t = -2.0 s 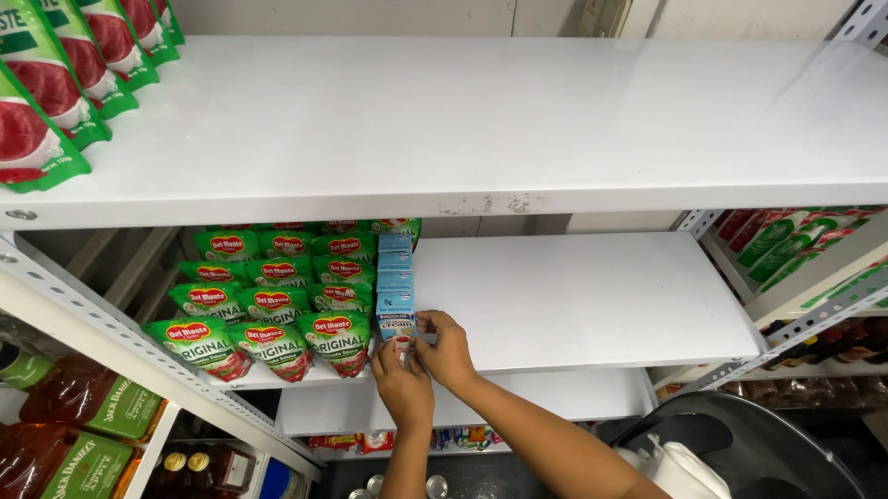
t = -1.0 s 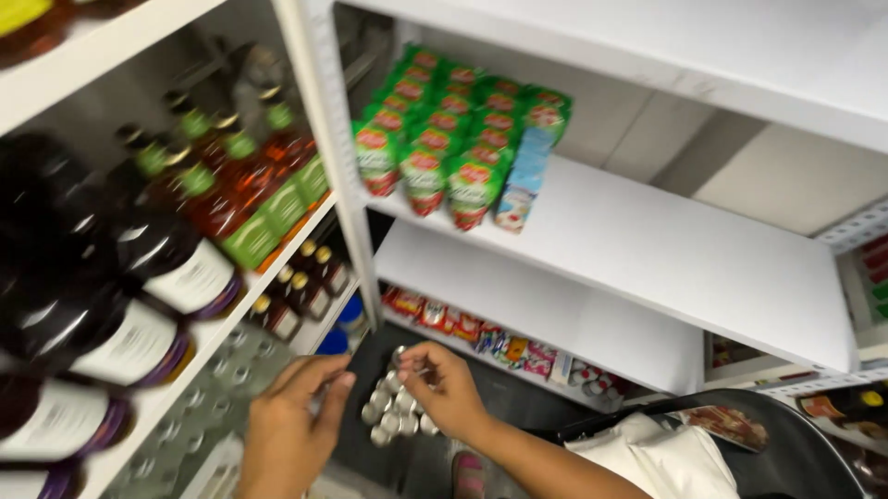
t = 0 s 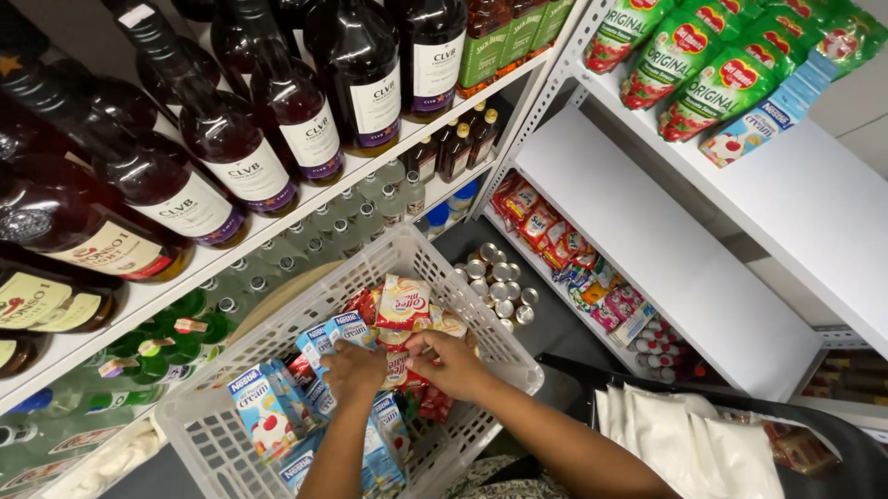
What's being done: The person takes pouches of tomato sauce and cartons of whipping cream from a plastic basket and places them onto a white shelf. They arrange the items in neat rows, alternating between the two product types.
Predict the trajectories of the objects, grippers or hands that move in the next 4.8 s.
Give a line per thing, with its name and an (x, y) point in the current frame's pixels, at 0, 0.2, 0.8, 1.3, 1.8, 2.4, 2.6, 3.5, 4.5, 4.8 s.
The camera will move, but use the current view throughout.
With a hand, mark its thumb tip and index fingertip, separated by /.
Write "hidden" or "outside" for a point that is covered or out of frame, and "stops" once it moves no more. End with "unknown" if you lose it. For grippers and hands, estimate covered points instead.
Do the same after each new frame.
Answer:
blue Nestle cream carton: (352, 333) (350, 331) (431, 324) (646, 235) (736, 159) (739, 144) (732, 145) (746, 140) stops
left hand: (387, 347)/(342, 350) (378, 350)/(338, 347) (432, 349)/(407, 305) (638, 243)/(630, 212) (733, 164)/(734, 147) (730, 155)/(730, 141) (724, 156)/(724, 144) (713, 163)/(713, 142) (377, 381)/(358, 377) (393, 406)/(356, 384)
right hand: (408, 365)/(410, 350) (407, 361)/(409, 347) (456, 346)/(452, 312) (658, 255)/(681, 224) (745, 177)/(775, 153) (741, 165)/(776, 139) (738, 165)/(773, 140) (734, 176)/(784, 155) (412, 380)/(410, 370) (406, 384)/(405, 372)

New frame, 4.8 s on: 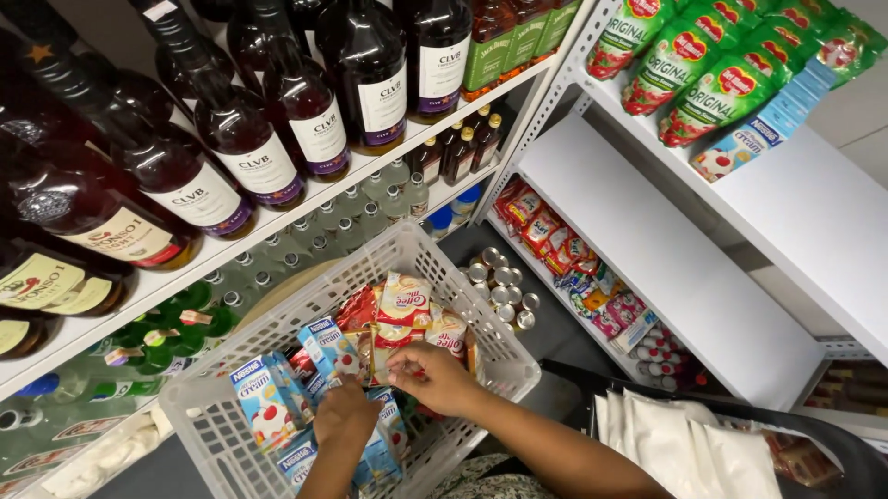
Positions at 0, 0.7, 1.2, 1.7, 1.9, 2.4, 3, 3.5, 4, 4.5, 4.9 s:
blue Nestle cream carton: (326, 394) (455, 324) (636, 327) (797, 248) (827, 218) (832, 145) (835, 111) (837, 108) (844, 108) stops
left hand: (380, 402)/(345, 380) (461, 322)/(436, 293) (634, 295)/(637, 251) (789, 249)/(816, 212) (815, 215)/(837, 164) (755, 205)/(764, 192) (757, 203)/(765, 191) (761, 202)/(767, 190) (765, 199)/(778, 187) (576, 239)/(589, 208) (393, 345)/(377, 322)
right hand: (390, 379)/(390, 367) (445, 388)/(471, 298) (691, 336)/(607, 300) (761, 272)/(777, 248) (792, 234)/(813, 217) (818, 155)/(839, 151) (824, 123)/(849, 114) (824, 119)/(849, 109) (819, 160)/(859, 155) (569, 285)/(561, 284) (449, 350)/(446, 344)

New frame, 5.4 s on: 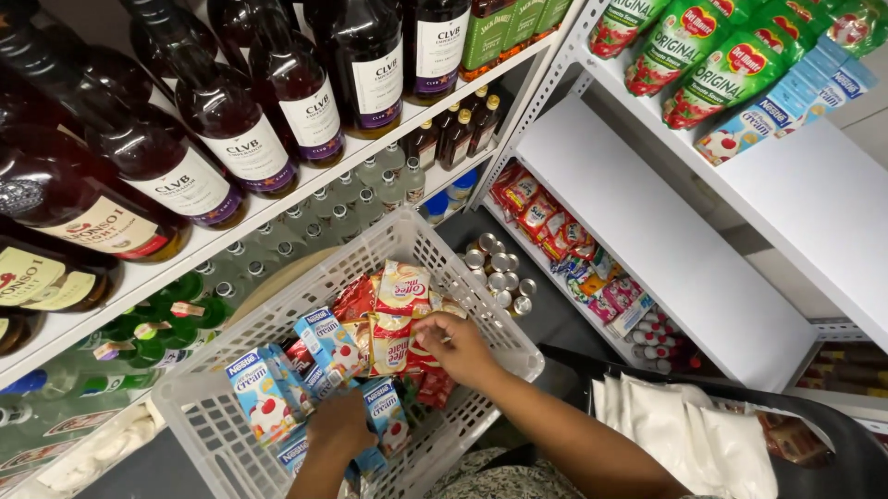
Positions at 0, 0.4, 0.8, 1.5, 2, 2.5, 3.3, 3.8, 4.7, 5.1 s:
blue Nestle cream carton: (364, 455) (365, 418) (423, 342) (659, 287) (797, 255) (825, 191) (806, 127) (801, 128) (810, 115) (810, 115)
left hand: (373, 442)/(354, 403) (370, 427)/(353, 377) (436, 326)/(396, 297) (664, 295)/(659, 245) (807, 264)/(830, 211) (829, 188)/(851, 144) (741, 216)/(746, 197) (735, 221)/(738, 203) (659, 230)/(661, 201) (430, 328)/(422, 306)
right hand: (418, 338)/(416, 330) (407, 388)/(401, 353) (426, 383)/(427, 340) (645, 320)/(657, 283) (769, 276)/(784, 252) (794, 208)/(811, 194) (805, 137)/(827, 133) (796, 139)/(821, 131) (666, 241)/(663, 221) (477, 342)/(470, 324)

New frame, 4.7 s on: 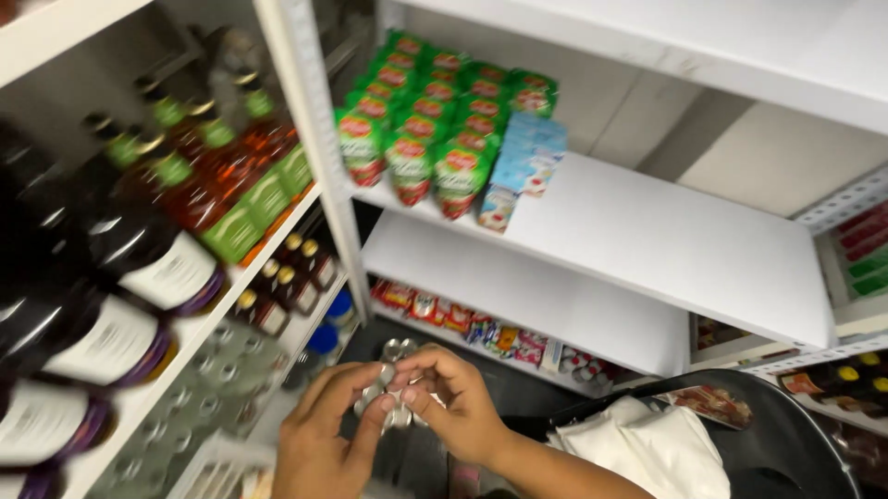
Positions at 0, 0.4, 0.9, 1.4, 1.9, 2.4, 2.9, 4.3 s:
blue Nestle cream carton: outside outside outside outside outside outside (589, 310) (571, 122)
left hand: (384, 396)/(376, 366) outside outside outside outside outside/(402, 486) (575, 316)/(567, 277) (571, 207)/(569, 212)
right hand: (409, 391)/(402, 369) outside outside outside outside outside/(414, 485) (583, 338)/(595, 308) (577, 128)/(582, 113)

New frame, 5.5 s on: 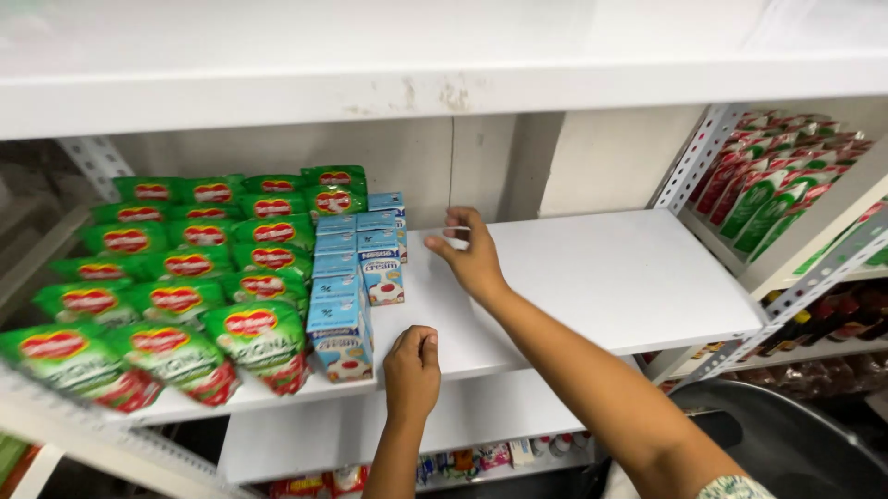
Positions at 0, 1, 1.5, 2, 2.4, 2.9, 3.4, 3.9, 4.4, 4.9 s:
blue Nestle cream carton: hidden hidden outside hidden hidden (503, 437) (465, 253) (439, 207) (413, 181) (406, 181)
left hand: (432, 337)/(433, 339) outside outside outside outside (457, 460)/(446, 423) (445, 360)/(447, 350) stops
right hand: (427, 244)/(448, 213) outside outside outside outside (500, 436)/(500, 393) (468, 257)/(477, 235) (442, 208)/(450, 194) (422, 206)/(420, 190) (424, 220)/(412, 199)

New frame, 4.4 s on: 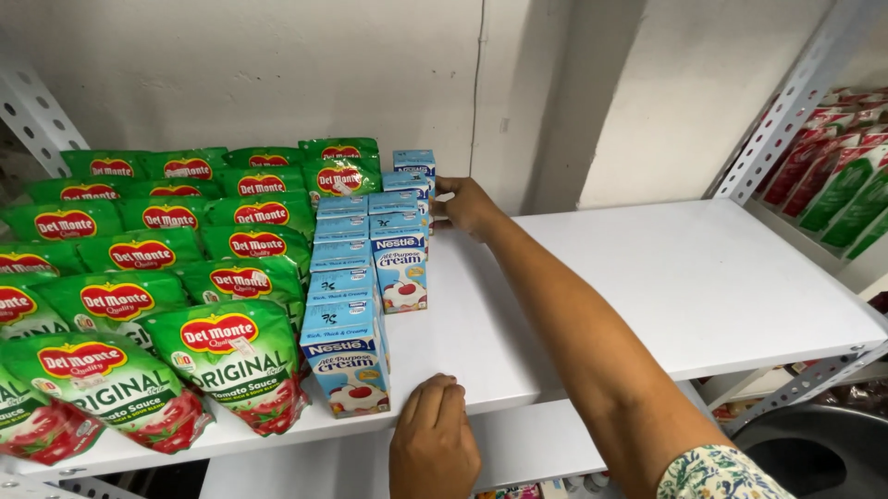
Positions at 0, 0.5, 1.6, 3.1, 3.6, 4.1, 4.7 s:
blue Nestle cream carton: (415, 169) (407, 168) (419, 195) stops
left hand: (455, 409)/(460, 395) (458, 406)/(460, 396) outside outside unknown
right hand: (425, 202)/(422, 183) (428, 220)/(412, 194) outside unknown

